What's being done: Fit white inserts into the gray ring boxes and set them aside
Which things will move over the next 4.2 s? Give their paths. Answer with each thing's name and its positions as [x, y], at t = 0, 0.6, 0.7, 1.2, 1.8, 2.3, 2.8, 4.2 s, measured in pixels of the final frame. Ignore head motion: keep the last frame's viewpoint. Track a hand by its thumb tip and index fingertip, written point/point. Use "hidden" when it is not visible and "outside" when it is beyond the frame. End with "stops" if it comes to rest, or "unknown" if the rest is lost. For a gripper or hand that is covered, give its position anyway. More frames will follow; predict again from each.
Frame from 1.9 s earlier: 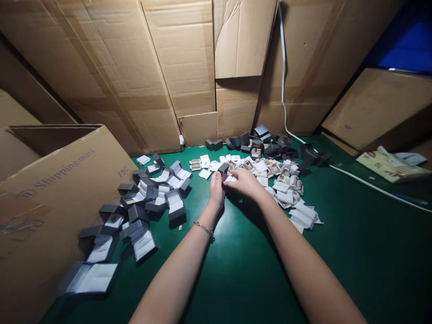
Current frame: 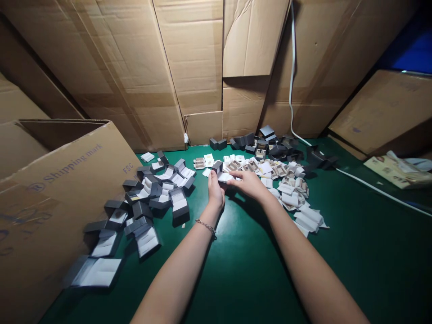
gray ring box: [220, 173] [224, 177] [224, 176] [223, 176] [224, 178] [225, 177] [221, 176] [227, 178]
left hand: [211, 169]/[217, 165] [214, 169]/[228, 169] stops
right hand: [228, 181]/[225, 174] [228, 187]/[225, 184] [227, 187]/[223, 184] [226, 185]/[221, 185] [224, 185]/[221, 182] [230, 183]/[225, 183] [227, 183]/[226, 184] [229, 185]/[227, 187]

